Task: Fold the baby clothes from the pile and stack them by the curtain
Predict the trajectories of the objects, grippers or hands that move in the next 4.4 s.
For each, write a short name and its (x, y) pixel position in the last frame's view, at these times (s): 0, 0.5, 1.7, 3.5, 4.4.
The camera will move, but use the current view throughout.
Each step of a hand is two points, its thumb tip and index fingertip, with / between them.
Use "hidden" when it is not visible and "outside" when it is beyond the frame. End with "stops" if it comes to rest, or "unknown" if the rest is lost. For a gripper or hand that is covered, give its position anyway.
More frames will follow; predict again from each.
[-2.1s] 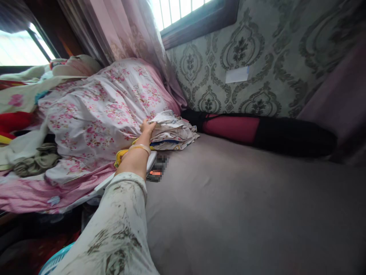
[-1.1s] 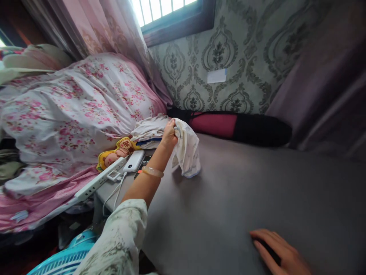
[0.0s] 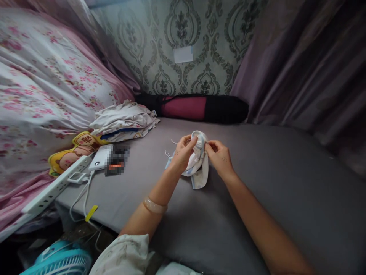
white baby shirt with blue trim: (196, 159) (196, 161) (208, 163) (216, 151) (215, 138)
left hand: (197, 137)/(195, 137) (195, 158)/(192, 156) (170, 132)/(179, 129) unknown
right hand: (205, 142)/(204, 145) (204, 145)/(204, 146) (240, 140)/(239, 139) (257, 119)/(253, 120) (246, 104)/(243, 108)

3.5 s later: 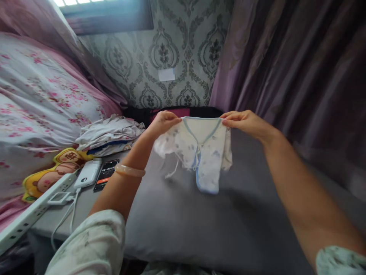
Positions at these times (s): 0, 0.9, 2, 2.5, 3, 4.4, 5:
white baby shirt with blue trim: (200, 150) (199, 141) (197, 199) (197, 182) (197, 168) (196, 164) (196, 162)
right hand: (224, 123)/(223, 123) (217, 113)/(216, 116) (212, 161)/(212, 165) (208, 155)/(210, 158) (207, 147)/(209, 149) (230, 157)/(230, 155) (238, 151)/(233, 150)

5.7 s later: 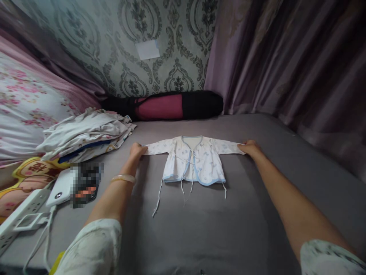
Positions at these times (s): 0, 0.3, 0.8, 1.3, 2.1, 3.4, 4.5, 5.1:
left hand: (146, 148)/(144, 149) (144, 144)/(143, 143) (178, 147)/(179, 143) (184, 154)/(183, 151) (179, 165)/(180, 168) (193, 173)/(195, 172) (168, 171)/(166, 176) (168, 174)/(169, 166)

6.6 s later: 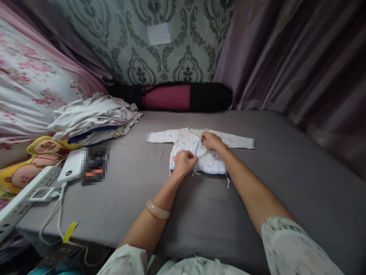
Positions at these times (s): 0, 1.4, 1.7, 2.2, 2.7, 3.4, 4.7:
left hand: (195, 158)/(195, 160) (193, 157)/(191, 157) (218, 174)/(218, 174) (230, 175)/(226, 174) (231, 175)/(229, 176) (211, 164)/(200, 152) (161, 174)/(162, 174)
right hand: (204, 139)/(201, 138) (213, 180)/(212, 173) (228, 153)/(225, 153) (229, 147)/(224, 148) (230, 145)/(226, 146) (202, 139)/(206, 133) (202, 184)/(199, 170)

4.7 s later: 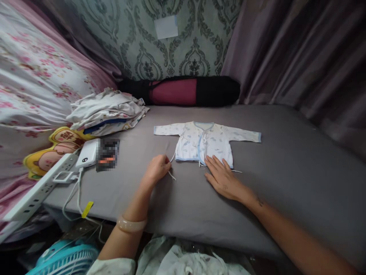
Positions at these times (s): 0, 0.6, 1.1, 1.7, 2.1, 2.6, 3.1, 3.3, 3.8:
left hand: (168, 164)/(168, 165) (167, 160)/(165, 162) (185, 129)/(183, 126) (180, 156)/(175, 161) (177, 156)/(173, 159) (194, 152)/(198, 147) (195, 153)/(196, 147) (198, 151)/(198, 145) (204, 158)/(202, 148)
right hand: (207, 174)/(204, 162) (211, 169)/(207, 168) (214, 167)/(209, 167) (228, 160)/(232, 164) (230, 160)/(232, 163) (196, 145)/(198, 137) (196, 143)/(198, 134) (200, 141)/(201, 133) (207, 144)/(209, 136)

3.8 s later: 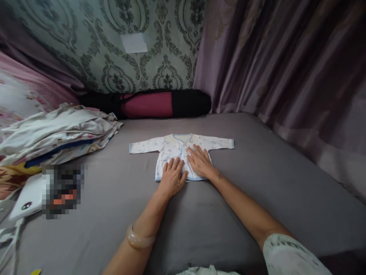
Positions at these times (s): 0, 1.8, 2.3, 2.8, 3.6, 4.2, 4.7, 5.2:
left hand: (186, 172)/(184, 161) (202, 146)/(203, 140) (208, 149)/(203, 137) (202, 148)/(198, 134) (175, 153)/(172, 145) (172, 151)/(169, 144) (166, 148)/(163, 143) (147, 146)/(145, 144)
right hand: (188, 157)/(189, 148) (230, 135)/(228, 137) (226, 129)/(224, 128) (207, 128)/(205, 128) (194, 137)/(197, 130) (190, 139)/(195, 133) (182, 142)/(186, 135) (173, 145)/(177, 138)

